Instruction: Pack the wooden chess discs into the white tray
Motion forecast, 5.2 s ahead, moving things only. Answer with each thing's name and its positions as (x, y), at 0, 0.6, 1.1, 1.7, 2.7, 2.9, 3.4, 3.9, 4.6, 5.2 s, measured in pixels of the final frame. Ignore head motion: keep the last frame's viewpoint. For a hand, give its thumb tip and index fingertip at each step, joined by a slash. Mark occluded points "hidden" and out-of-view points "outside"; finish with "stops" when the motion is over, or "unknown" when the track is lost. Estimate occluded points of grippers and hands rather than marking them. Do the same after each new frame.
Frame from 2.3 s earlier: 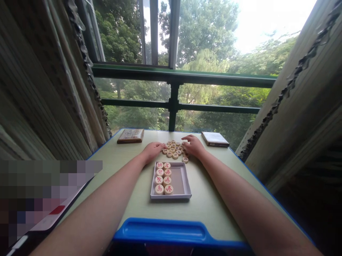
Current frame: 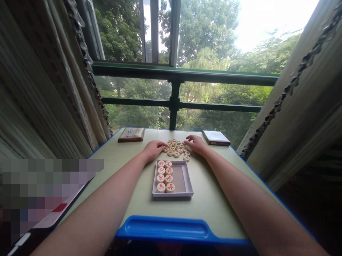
left hand: (166, 147)/(168, 146) (166, 147)/(167, 144) (167, 148)/(170, 146) (167, 149)/(167, 145) (168, 148)/(168, 142) (167, 144)/(166, 139) (166, 144)/(165, 139) (167, 145)/(166, 141) (167, 147)/(168, 143) (166, 147)/(165, 146)
right hand: (185, 142)/(185, 140) (172, 146)/(169, 146) (172, 145)/(168, 143) (176, 146)/(173, 144) (176, 148)/(178, 149) (181, 140)/(180, 142) (179, 144)/(175, 143) (187, 142)/(180, 139) (191, 149)/(188, 147) (186, 152)/(186, 152)

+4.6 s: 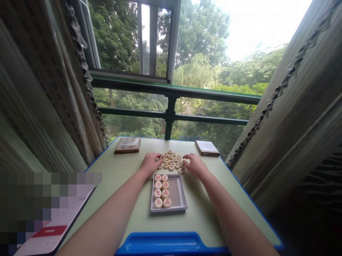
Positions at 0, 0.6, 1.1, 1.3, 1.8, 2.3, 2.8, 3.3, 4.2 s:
round wooden chess disc: hidden hidden hidden hidden hidden (173, 164) (179, 164) (177, 179) (175, 179)
left hand: (162, 159)/(163, 155) (162, 158)/(161, 156) (161, 158)/(163, 155) (165, 160)/(166, 159) (164, 158)/(165, 158) (160, 157)/(163, 158) (163, 156)/(164, 149) (161, 156)/(160, 147) (161, 158)/(162, 156)
right hand: (185, 160)/(182, 158) (180, 164)/(179, 163) (179, 165)/(176, 163) (178, 164)/(175, 161) (175, 161)/(174, 159) (172, 161)/(174, 159) (177, 164)/(177, 162) (175, 188)/(176, 183) (179, 183)/(176, 180)

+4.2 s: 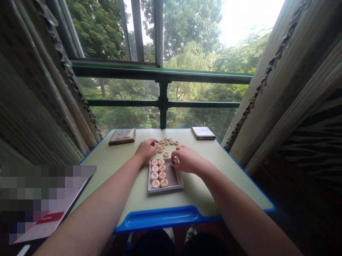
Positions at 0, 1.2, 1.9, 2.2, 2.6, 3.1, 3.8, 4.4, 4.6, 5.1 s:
round wooden chess disc: hidden hidden hidden hidden hidden hidden (173, 148) (175, 149) (177, 148) (174, 158)
right hand: (176, 165)/(173, 163) (175, 162)/(171, 161) (182, 151)/(180, 150) (181, 151)/(179, 149) (180, 148)/(179, 149) (176, 145)/(175, 144) (176, 148)/(175, 146) (174, 148)/(173, 147) (175, 149)/(174, 146) (175, 162)/(170, 158)

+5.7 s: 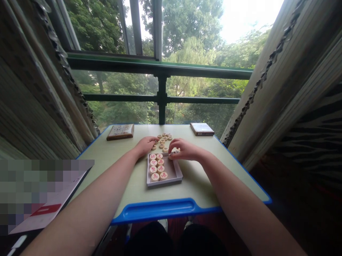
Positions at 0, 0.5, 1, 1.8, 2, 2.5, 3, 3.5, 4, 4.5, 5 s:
left hand: (155, 140)/(161, 140) (156, 140)/(160, 140) (157, 141)/(160, 140) (159, 141)/(160, 140) (160, 141)/(160, 140) (160, 142)/(160, 140) (160, 142)/(159, 140) (156, 144)/(159, 139) (162, 138)/(163, 136) (154, 132)/(158, 138) (156, 136)/(159, 138)
right hand: (172, 157)/(169, 155) (172, 157)/(168, 155) (173, 158)/(169, 156) (175, 164)/(169, 163) (172, 163)/(169, 163) (169, 157)/(167, 157) (171, 152)/(170, 152) (184, 144)/(181, 142) (174, 140)/(170, 137) stops

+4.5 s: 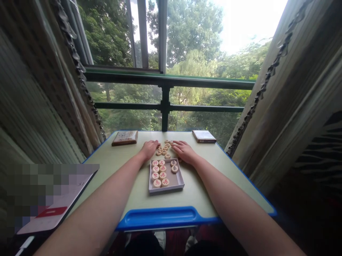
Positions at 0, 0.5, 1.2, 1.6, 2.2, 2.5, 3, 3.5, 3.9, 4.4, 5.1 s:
round wooden chess disc: hidden hidden hidden (181, 149) (170, 145) (170, 145) (173, 151) (173, 161) stops
left hand: (157, 140)/(160, 145) (158, 143)/(161, 146) (154, 146)/(159, 143) (158, 147)/(161, 145) (170, 147)/(170, 141) (172, 148)/(171, 143) (171, 152)/(170, 147) (169, 151)/(168, 150) (162, 146)/(162, 148) (161, 141)/(161, 146) (161, 155)/(164, 149)
right hand: (173, 146)/(170, 145) (175, 146)/(172, 145) (181, 151)/(181, 152) (181, 146)/(180, 148) (171, 146)/(171, 142) (171, 148)/(170, 142) (174, 156)/(171, 151) (175, 164)/(171, 161) (175, 164)/(172, 161) (174, 164)/(174, 159) (180, 159)/(179, 151)

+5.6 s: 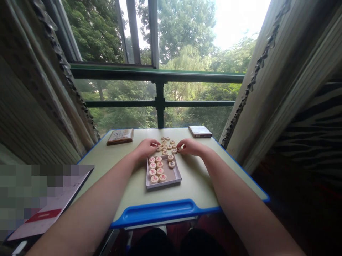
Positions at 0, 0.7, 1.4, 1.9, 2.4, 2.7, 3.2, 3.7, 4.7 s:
round wooden chess disc: hidden hidden hidden (173, 151) (174, 149) (171, 144) (170, 143) (174, 146) (173, 146)
left hand: (160, 149)/(162, 146) (158, 149)/(165, 152) (165, 146)/(169, 149) (168, 145)/(168, 150) (167, 144)/(167, 150) (169, 145)/(169, 144) (168, 143)/(169, 141) (160, 146)/(160, 145) (158, 144)/(160, 145)
right hand: (179, 151)/(177, 148) (179, 152)/(176, 147) (179, 152)/(177, 148) (178, 152)/(174, 148) (174, 154)/(172, 149) (172, 148)/(172, 143) (170, 147)/(171, 142) (173, 151)/(172, 147) (175, 149)/(174, 145)

